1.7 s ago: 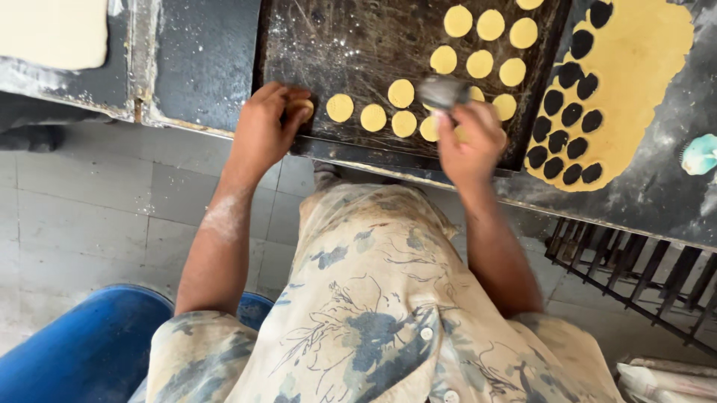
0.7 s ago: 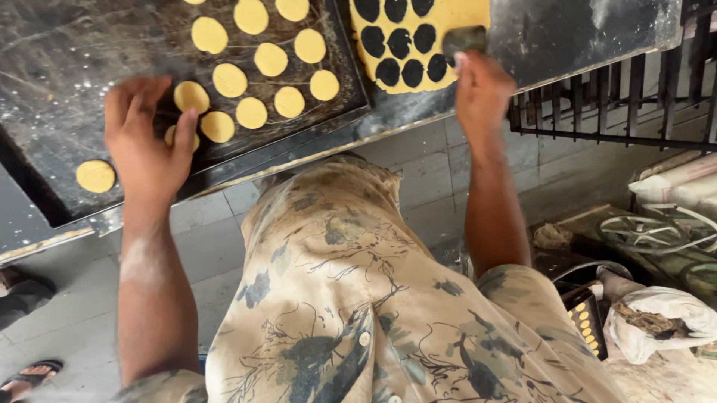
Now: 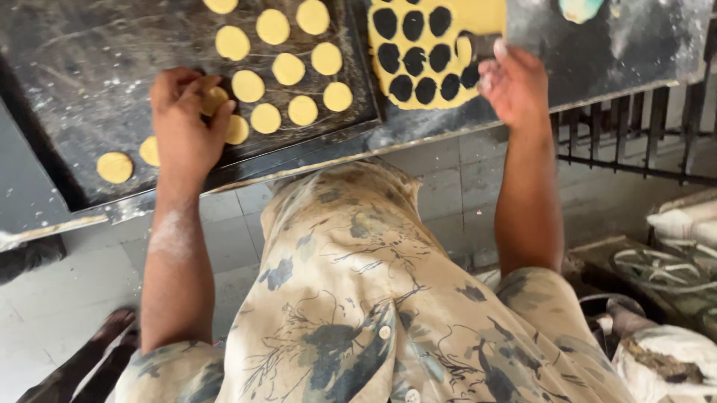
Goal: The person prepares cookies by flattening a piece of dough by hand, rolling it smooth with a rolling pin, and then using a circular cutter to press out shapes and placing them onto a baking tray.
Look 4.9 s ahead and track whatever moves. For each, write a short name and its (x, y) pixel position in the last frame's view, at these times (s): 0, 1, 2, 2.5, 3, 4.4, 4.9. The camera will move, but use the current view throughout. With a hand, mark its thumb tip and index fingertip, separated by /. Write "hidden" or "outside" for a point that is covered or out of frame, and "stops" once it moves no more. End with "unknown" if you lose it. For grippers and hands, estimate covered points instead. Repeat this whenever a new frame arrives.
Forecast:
metal circular cookie cutter: (482, 47) (191, 111) (463, 28) (477, 26) (168, 103) (450, 27) (469, 15)
yellow dough round: (463, 49) (132, 125) (52, 254) stops
yellow dough round: hidden hidden hidden (465, 33) (211, 96) (133, 47) (133, 47)
left hand: (227, 109)/(215, 85) (158, 111)/(138, 74) (194, 113)/(176, 86) (145, 114)/(118, 97) (112, 144)/(83, 127) unknown
right hand: (503, 43)/(497, 45) (218, 132)/(218, 120) (461, 39)/(460, 37) (493, 14)/(486, 23) (201, 120)/(192, 109) (439, 45)/(450, 39) (456, 35)/(466, 25)

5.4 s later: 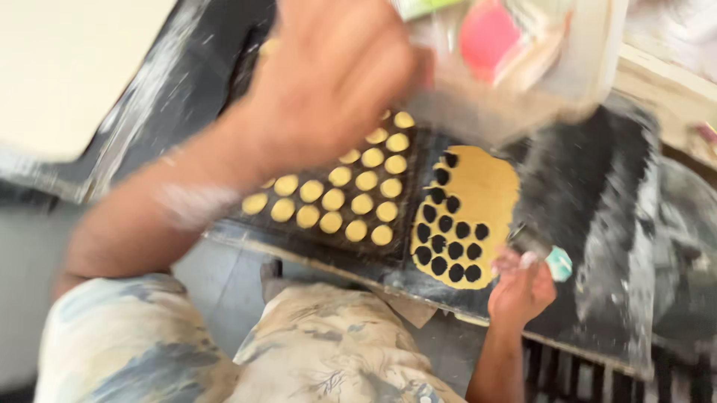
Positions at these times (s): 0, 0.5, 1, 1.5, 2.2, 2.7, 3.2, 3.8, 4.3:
metal circular cookie cutter: (530, 241) (392, 272) outside outside (209, 402) (210, 399) (207, 399) stops
clear plastic tub of packets: hidden (147, 283) (73, 253) (84, 257) (105, 263) stops
right hand: (525, 258)/(524, 247) (398, 288)/(389, 280) outside outside outside stops

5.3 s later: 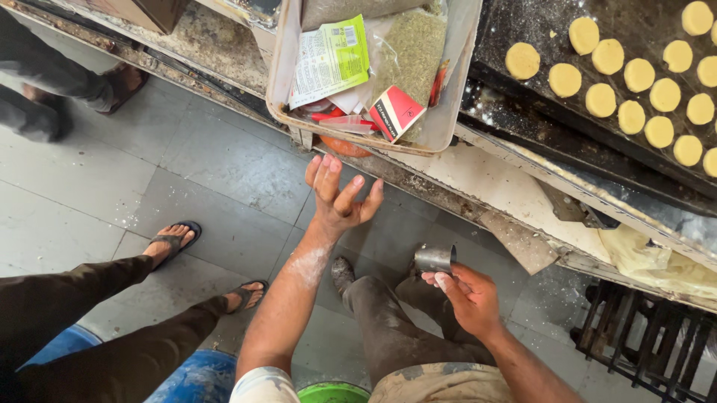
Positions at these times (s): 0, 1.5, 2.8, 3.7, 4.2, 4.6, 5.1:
metal circular cookie cutter: (435, 259) outside (638, 150) (633, 139) (685, 178) (708, 160) (682, 153)
left hand: (378, 180)/(360, 179) (652, 183)/(671, 162) (466, 58)/(468, 33) (509, 104)/(533, 70) (516, 105)/(529, 87) (582, 128)/(602, 99) (568, 133)/(583, 109)
right hand: (442, 278)/(432, 266) outside (640, 152)/(636, 149) (618, 156)/(624, 149) (668, 189)/(679, 185) (699, 169)/(703, 168) (681, 159)/(671, 162)

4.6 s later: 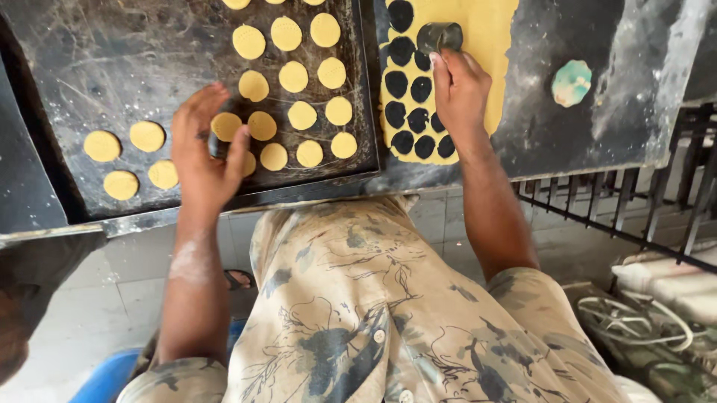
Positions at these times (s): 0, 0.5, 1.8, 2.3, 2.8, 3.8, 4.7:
metal circular cookie cutter: (439, 39) (445, 21) (459, 6) (457, 13) (222, 70) hidden (364, 68)
yellow dough round: hidden hidden hidden (435, 25) (192, 64) (214, 60) (197, 70)
left hand: (241, 126)/(221, 97) (233, 138)/(216, 116) (247, 113)/(239, 81) (220, 105)/(191, 71) (213, 94)/(180, 31) (227, 80)/(214, 49) (222, 56)/(206, 21)
right hand: (436, 55)/(440, 51) (446, 30)/(443, 36) (453, 16)/(454, 19) (472, 17)/(469, 23) (245, 94)/(241, 76) outside (360, 86)/(366, 80)

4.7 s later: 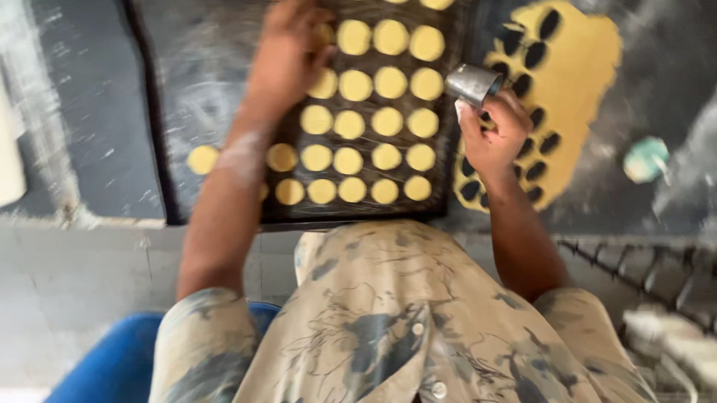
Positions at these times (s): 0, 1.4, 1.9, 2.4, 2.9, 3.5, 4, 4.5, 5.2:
metal circular cookie cutter: (473, 85) (481, 93) (305, 85) (556, 52) (433, 62) (276, 75) (447, 113) (592, 129) (528, 132)
yellow dough round: (323, 36) (305, 17) stops
yellow dough round: hidden (458, 97) (264, 99) (286, 97) (264, 93) stops
yellow dough round: hidden hidden hidden hidden hidden (254, 79) (255, 73) (243, 30) (243, 30)
left hand: (331, 51)/(328, 16) (243, 124)/(228, 100) (278, 115)/(260, 75) (288, 108)/(290, 92) (277, 112)/(275, 87) (246, 96)/(223, 48) (263, 88)/(257, 84) (303, 105)/(270, 53) (328, 118)/(293, 76)
right hand: (464, 101)/(472, 97) (498, 89)/(489, 99) (312, 110)/(321, 97) (555, 57)/(553, 60) (595, 16)/(590, 31) (288, 96)/(290, 82) (441, 132)/(446, 122) (587, 143)/(584, 136) (519, 143)/(522, 141)

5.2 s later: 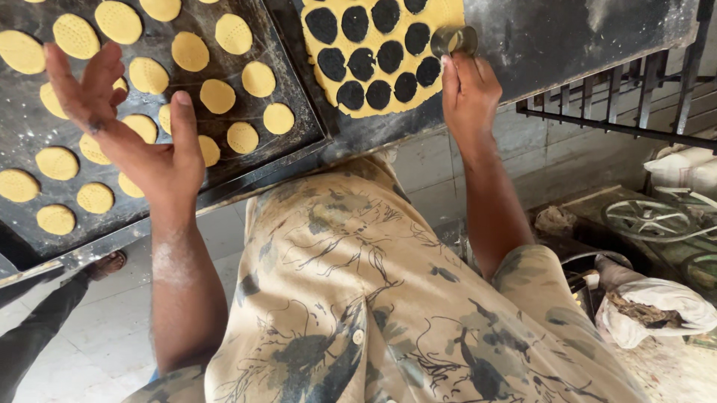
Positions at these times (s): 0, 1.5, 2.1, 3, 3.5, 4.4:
metal circular cookie cutter: (454, 43) outside (479, 12) (451, 9) (4, 126) outside
yellow dough round: hidden hidden hidden (425, 21) outside (1, 126)
left hand: (179, 115)/(73, 82) outside (3, 49)/outside outside (4, 160)/outside (29, 142)/outside
right hand: (448, 60)/(452, 57) outside (473, 33)/(472, 28) (475, 5)/(459, 12) (41, 148)/(12, 130) outside

